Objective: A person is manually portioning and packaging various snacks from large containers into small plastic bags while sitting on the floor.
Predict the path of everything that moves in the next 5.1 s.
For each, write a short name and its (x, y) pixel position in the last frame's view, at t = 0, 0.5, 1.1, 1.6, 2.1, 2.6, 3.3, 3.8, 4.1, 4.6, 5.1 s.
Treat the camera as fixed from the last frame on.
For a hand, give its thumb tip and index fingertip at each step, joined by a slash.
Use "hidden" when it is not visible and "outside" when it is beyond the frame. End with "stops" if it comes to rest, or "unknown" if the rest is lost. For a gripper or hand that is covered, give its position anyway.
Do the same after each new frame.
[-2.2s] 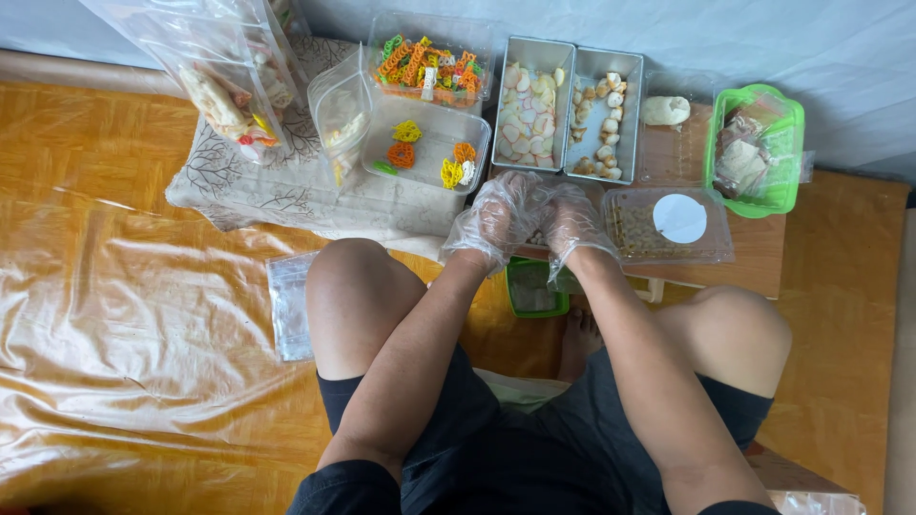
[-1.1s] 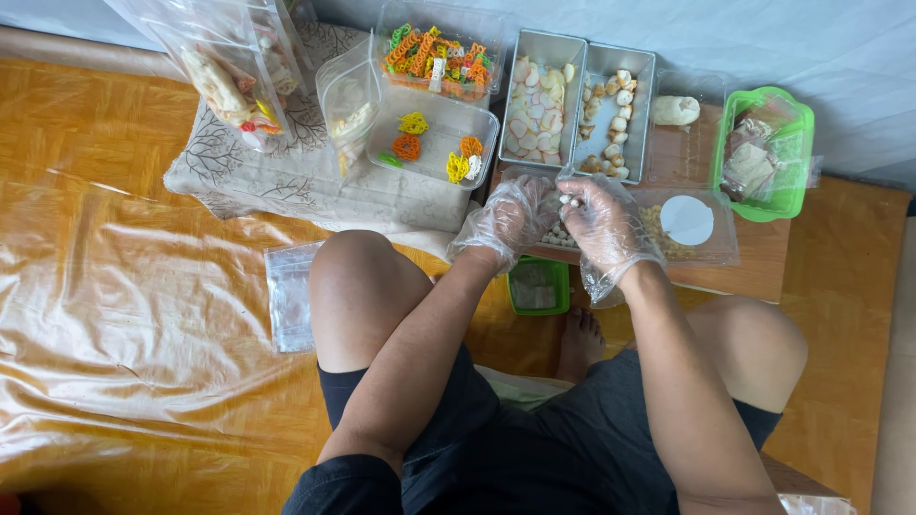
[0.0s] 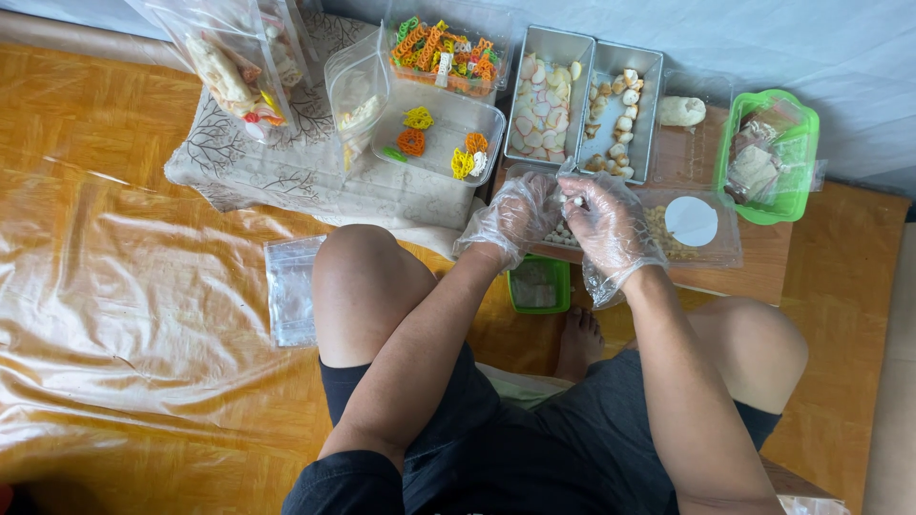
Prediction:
left hand: (568, 208)/(554, 192) (569, 212)/(552, 195) (572, 209)/(556, 188) (577, 223)/(558, 153) (571, 206)/(555, 180) (563, 199)/(544, 172) (560, 209)/(541, 171) (583, 207)/(562, 182) (579, 211)/(558, 190) (564, 216)/(545, 188) (571, 219)/(547, 171)
right hand: (569, 207)/(557, 183) (576, 202)/(561, 176) (552, 208)/(563, 196) (592, 195)/(600, 192) (558, 203)/(563, 198) (566, 209)/(564, 204) (553, 202)/(564, 203) (576, 198)/(577, 183) (580, 205)/(570, 185) (577, 198)/(570, 185) (576, 182)/(581, 179)

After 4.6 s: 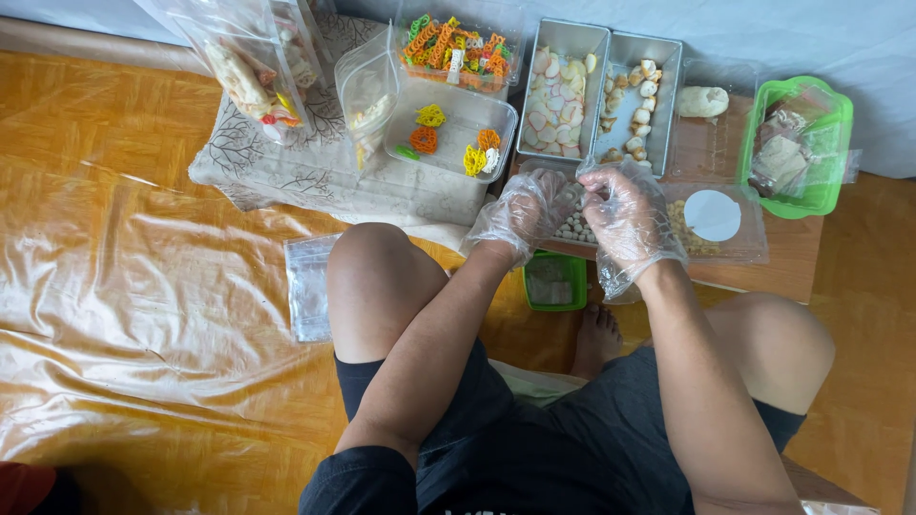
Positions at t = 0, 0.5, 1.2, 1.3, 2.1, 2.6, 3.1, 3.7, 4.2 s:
small clear bag for white round snacks: (567, 189) (570, 181) (578, 189) (579, 188) (530, 186) (341, 48) (339, 70) hidden hidden
left hand: (578, 212)/(558, 184) (585, 215)/(560, 167) (577, 193)/(570, 179) (580, 188)/(574, 178) (543, 176)/(539, 170) (361, 27)/(348, 42) (360, 58)/(326, 16) (568, 242)/(571, 240) (534, 294)/(534, 283)
right hand: (590, 194)/(583, 180) (589, 177)/(595, 174) (594, 189)/(588, 177) (592, 187)/(592, 168) (601, 180)/(610, 140) (619, 186)/(624, 161) (635, 188)/(636, 170) (779, 194)/(800, 178) (799, 226)/(817, 214)

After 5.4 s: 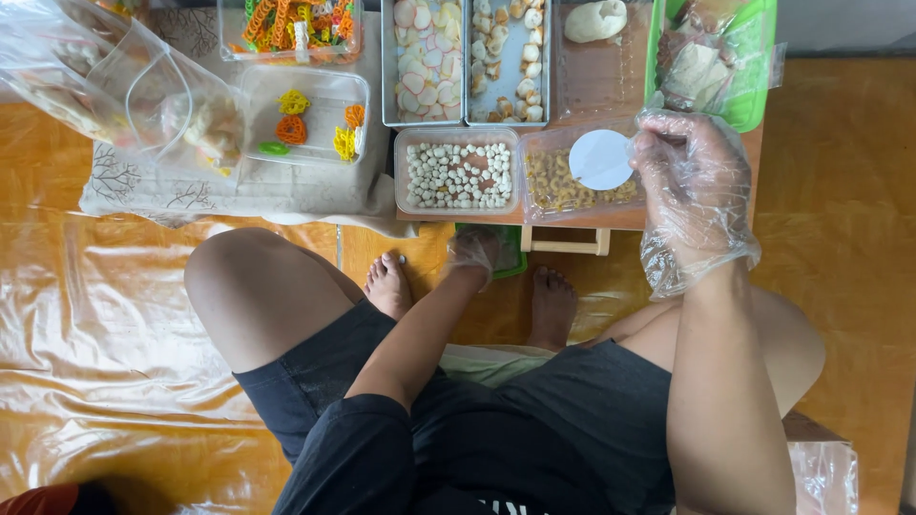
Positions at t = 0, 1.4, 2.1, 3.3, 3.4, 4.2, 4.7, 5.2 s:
small clear bag for yellow snacks: hidden (482, 213) (470, 210) (505, 218) (510, 218) (518, 233) (514, 229) (555, 170)
clear plastic container lid with white round label: (588, 169) (588, 169) (588, 169) (588, 169) (588, 169) (588, 169) (601, 157) (613, 107)
left hand: (476, 258)/(476, 249) (473, 206)/(470, 200) (459, 188)/(466, 188) (534, 226)/(535, 201) (537, 227)/(537, 202) (544, 252)/(533, 220) (537, 239)/(527, 213) (574, 189)/(568, 169)
right hand: (634, 147)/(647, 129) (496, 210)/(498, 194) (474, 203)/(481, 172) (515, 221)/(523, 204) (518, 222)/(523, 213) (529, 232)/(535, 233) (609, 220)/(606, 208) (580, 162)/(600, 137)

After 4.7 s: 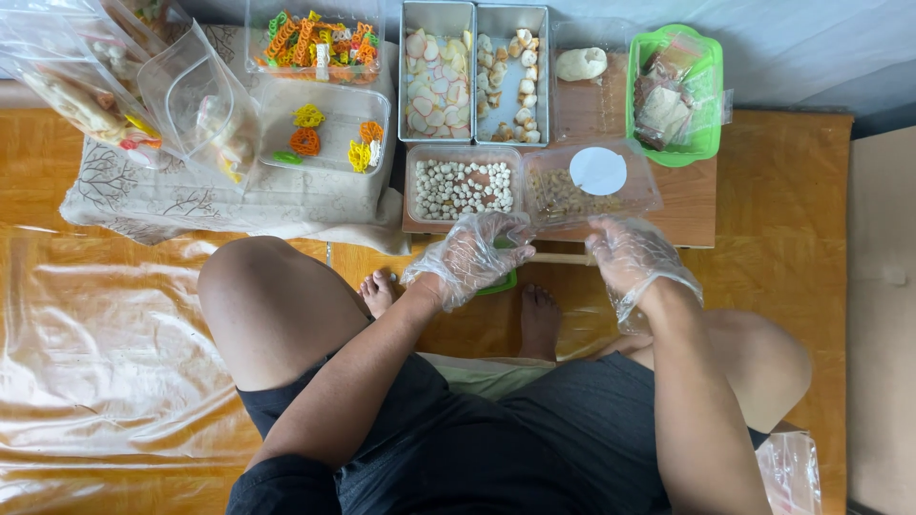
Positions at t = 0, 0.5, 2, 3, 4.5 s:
small clear bag for yellow snacks: (515, 240) (552, 188) (573, 181) stops
clear plastic container lid with white round label: (590, 179) (594, 140) stops
handful of yellow snack pieces: hidden (576, 177) (600, 174) stops
left hand: (538, 248)/(526, 227) (571, 204)/(562, 188) (592, 192)/(584, 163) (591, 192)/(584, 164) (581, 193)/(576, 164)
right hand: (597, 234)/(592, 226) (567, 185)/(582, 165) (588, 187)/(598, 164) (591, 185)/(591, 162) (582, 181)/(585, 160)

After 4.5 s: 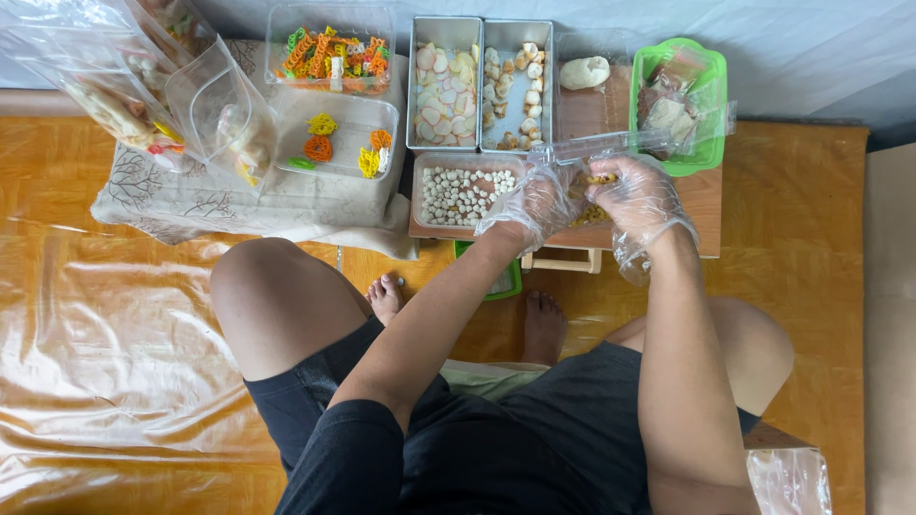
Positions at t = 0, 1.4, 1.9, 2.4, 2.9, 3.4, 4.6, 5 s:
small clear bag for yellow snacks: (574, 186) (578, 187) (579, 187) (578, 188) (577, 189) (579, 189) (553, 190) (566, 182)
left hand: (585, 200)/(580, 171) (583, 201)/(579, 177) (583, 200)/(581, 174) (583, 201)/(583, 174) (582, 203)/(584, 173) (582, 199)/(577, 175) (573, 189)/(567, 171) (552, 194)/(546, 190)
right hand: (585, 188)/(589, 167) (598, 188)/(598, 169) (601, 185)/(595, 162) (600, 187)/(593, 163) (606, 186)/(592, 164) (604, 184)/(590, 165) (584, 194)/(581, 193) (578, 169)/(586, 157)

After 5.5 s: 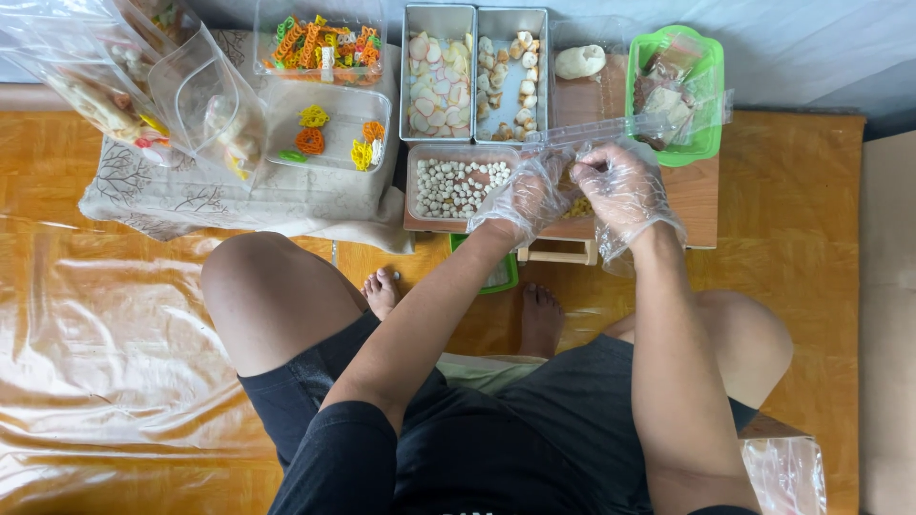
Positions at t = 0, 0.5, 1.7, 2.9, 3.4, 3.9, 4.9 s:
small clear bag for yellow snacks: (564, 180) (556, 183) (474, 229) (443, 220) (447, 225) (449, 221) (275, 127)
left hand: (571, 180)/(562, 193) (560, 202)/(559, 171) (475, 235)/(473, 220) (422, 199)/(425, 197) (435, 214)/(433, 203) (433, 208)/(427, 207) (267, 126)/(260, 146)
right hand: (577, 173)/(584, 166) (563, 181)/(567, 172) (490, 237)/(486, 231) (475, 216)/(480, 206) (474, 220)/(478, 214) (469, 213)/(476, 207) (496, 198)/(493, 187)

